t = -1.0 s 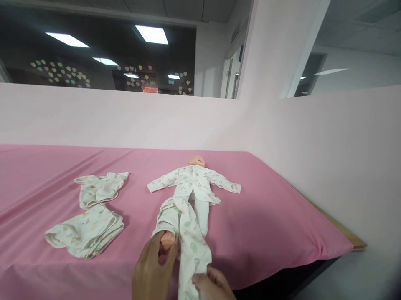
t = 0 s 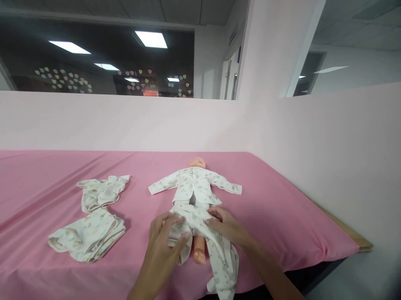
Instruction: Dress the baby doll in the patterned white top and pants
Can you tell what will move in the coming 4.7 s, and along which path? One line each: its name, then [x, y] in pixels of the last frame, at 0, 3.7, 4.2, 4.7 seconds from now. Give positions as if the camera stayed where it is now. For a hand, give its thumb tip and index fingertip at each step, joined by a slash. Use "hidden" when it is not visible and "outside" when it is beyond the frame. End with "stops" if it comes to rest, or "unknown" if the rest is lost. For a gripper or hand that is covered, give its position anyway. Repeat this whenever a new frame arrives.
right hand: [210, 216]/[209, 214] [230, 248]/[218, 238] unknown

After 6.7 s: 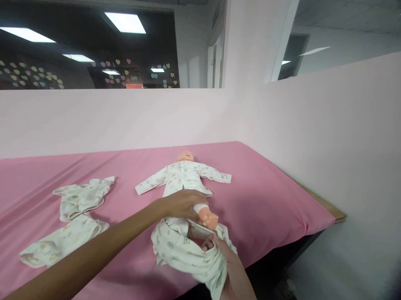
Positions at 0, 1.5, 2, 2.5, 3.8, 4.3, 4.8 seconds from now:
white patterned baby pants: [191, 253] [197, 229] [198, 222] [187, 232] [190, 226] stops
left hand: [201, 217]/[208, 210] [192, 232]/[204, 228] [186, 221]/[196, 204] [174, 230]/[178, 216] [169, 186]/[168, 179] unknown
right hand: [212, 233]/[210, 238] [208, 215]/[203, 225] unknown

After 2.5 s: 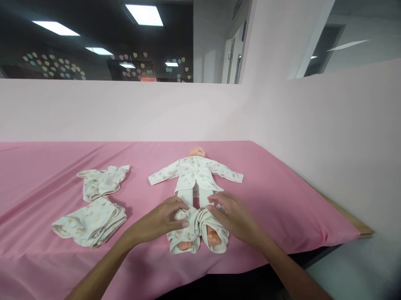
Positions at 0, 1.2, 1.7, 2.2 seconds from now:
left hand: [189, 223]/[191, 210] [182, 180]/[180, 174] unknown
right hand: [212, 204]/[208, 204] [210, 190]/[206, 176] unknown

